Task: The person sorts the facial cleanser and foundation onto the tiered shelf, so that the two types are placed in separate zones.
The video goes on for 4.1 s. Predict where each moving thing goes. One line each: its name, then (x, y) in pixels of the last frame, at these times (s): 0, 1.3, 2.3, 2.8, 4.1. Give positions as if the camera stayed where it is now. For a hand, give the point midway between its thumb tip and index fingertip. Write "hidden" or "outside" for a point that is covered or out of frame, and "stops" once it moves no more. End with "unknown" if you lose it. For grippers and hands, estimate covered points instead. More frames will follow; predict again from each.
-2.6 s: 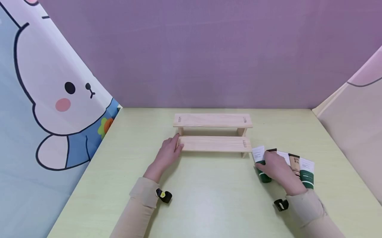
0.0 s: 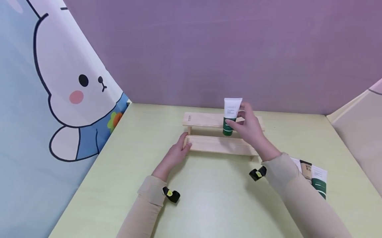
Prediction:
white and green cleanser tube: (230, 116) (205, 108) stops
right hand: (230, 113) (217, 113) (287, 159) (321, 178) (317, 185)

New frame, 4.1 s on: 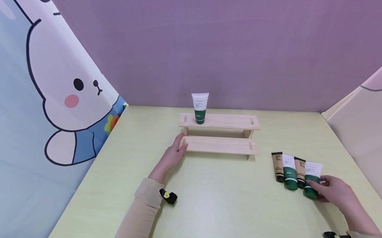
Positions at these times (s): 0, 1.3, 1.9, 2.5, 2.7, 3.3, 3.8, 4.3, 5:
white and green cleanser tube: (312, 180) (306, 159) (278, 143) (257, 127) (248, 123) (228, 110) (222, 109) stops
right hand: (313, 181) (308, 162) (279, 146) (255, 129) (247, 125) (226, 113) (220, 111) (234, 119) (270, 150)

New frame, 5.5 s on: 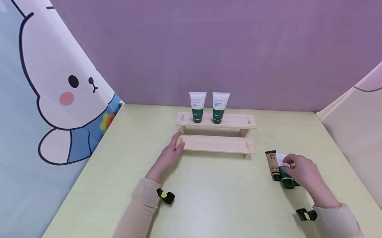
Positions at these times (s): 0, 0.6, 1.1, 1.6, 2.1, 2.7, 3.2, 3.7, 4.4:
white and green cleanser tube: (285, 171) (286, 170) (283, 169) (284, 168) (287, 157) (278, 143) (268, 134) (253, 118) (243, 109)
right hand: (283, 166) (284, 167) (281, 169) (283, 165) (284, 155) (275, 140) (265, 131) (251, 116) (241, 109)

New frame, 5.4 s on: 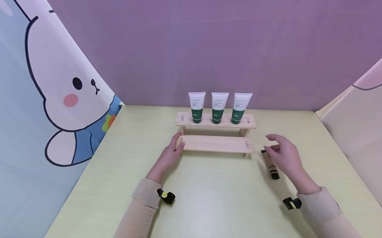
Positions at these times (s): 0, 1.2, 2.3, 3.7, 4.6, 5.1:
beige foundation tube with black cap: (271, 165) (269, 164) (269, 160) (243, 143) (209, 134) (203, 135)
right hand: (265, 142) (269, 164) (270, 161) (242, 145) (208, 137) (202, 138)

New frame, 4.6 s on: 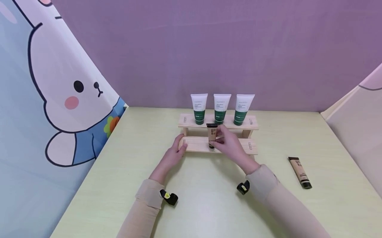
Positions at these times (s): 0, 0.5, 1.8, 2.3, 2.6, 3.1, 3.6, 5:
beige foundation tube with black cap: (300, 173) (300, 173) hidden (300, 171) (300, 172) (298, 171) (291, 169) (273, 156)
right hand: (211, 138) (204, 139) (269, 155) (296, 163) (299, 166) (297, 169) (291, 167) (271, 153)

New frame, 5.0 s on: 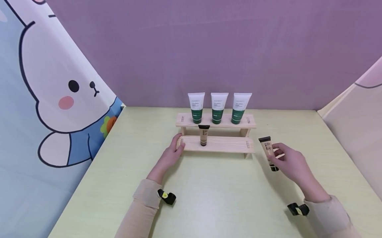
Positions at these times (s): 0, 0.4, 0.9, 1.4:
beige foundation tube with black cap: (269, 154) (261, 149) (245, 142) (230, 136)
right hand: (268, 152) (260, 147) (245, 142) (229, 136)

